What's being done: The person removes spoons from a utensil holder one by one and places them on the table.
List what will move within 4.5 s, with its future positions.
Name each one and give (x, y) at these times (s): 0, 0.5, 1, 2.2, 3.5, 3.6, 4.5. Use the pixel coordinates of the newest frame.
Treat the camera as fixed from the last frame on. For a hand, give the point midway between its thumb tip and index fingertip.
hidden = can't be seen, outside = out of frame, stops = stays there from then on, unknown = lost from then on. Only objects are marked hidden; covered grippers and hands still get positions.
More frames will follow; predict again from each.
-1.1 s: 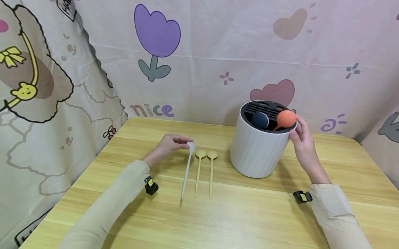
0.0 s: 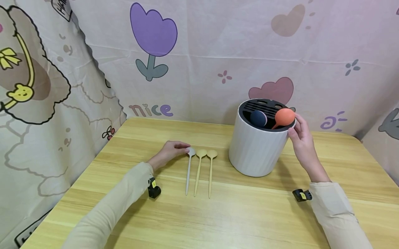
white spoon: (189, 167) (189, 167) (190, 168) (190, 177) stops
left hand: (185, 149) (186, 151) (185, 149) (182, 135) (231, 123) (235, 119) (254, 115)

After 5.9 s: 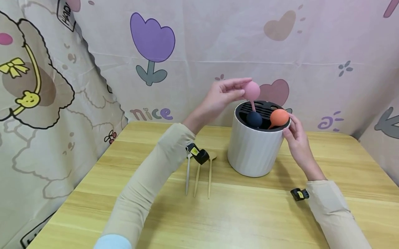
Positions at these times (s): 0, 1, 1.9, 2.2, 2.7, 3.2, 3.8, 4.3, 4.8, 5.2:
pink spoon: (252, 93) (230, 95) (205, 152) (198, 161) (183, 166) (171, 166) (174, 167) stops
left hand: (246, 85) (225, 77) (204, 136) (198, 145) (181, 146) (169, 145) (172, 150) stops

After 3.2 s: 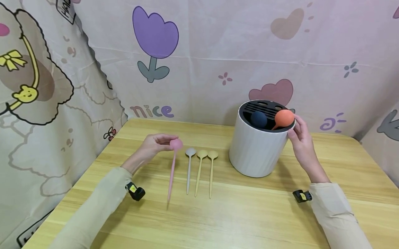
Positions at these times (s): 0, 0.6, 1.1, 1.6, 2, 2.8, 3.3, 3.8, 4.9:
left hand: (171, 143) (173, 148) (173, 149) (173, 148) (172, 146) (174, 134) (210, 122) (247, 104) (257, 118)

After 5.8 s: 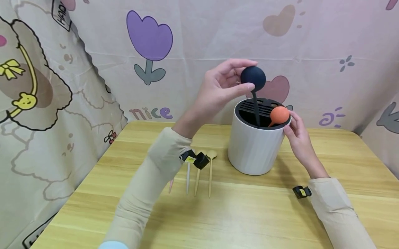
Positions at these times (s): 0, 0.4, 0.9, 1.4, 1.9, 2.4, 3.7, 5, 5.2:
dark blue spoon: (254, 89) (244, 105) (218, 141) (206, 176) (185, 187) (164, 176) (168, 165) stops
left hand: (252, 77) (243, 87) (220, 121) (207, 158) (186, 168) (163, 157) (165, 149) (163, 144) (157, 133)

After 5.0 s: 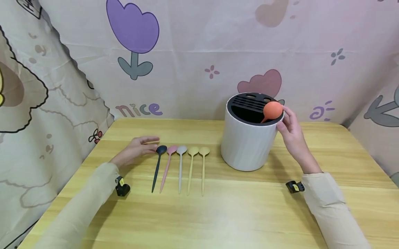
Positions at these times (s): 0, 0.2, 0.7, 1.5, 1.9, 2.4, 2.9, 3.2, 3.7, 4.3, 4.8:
orange spoon: (272, 111) (272, 111) (272, 111) (274, 111) (274, 111) (274, 112) (273, 112) (273, 111) (272, 105) (263, 88) (244, 79)
left hand: (152, 142) (146, 132) (185, 122) (272, 103) (274, 106) (272, 108) (270, 109) (270, 110) (270, 102) (258, 80) (235, 67)

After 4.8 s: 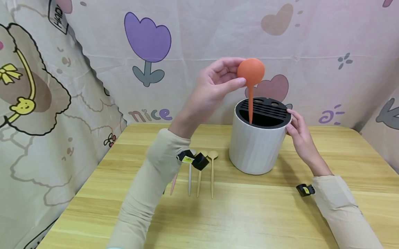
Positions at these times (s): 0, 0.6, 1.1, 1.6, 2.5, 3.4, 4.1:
orange spoon: (251, 83) (227, 99) (207, 129) (188, 149) (160, 161) (154, 166) (158, 167)
left hand: (242, 73) (221, 82) (206, 112) (187, 132) (160, 143) (151, 150) (154, 152)

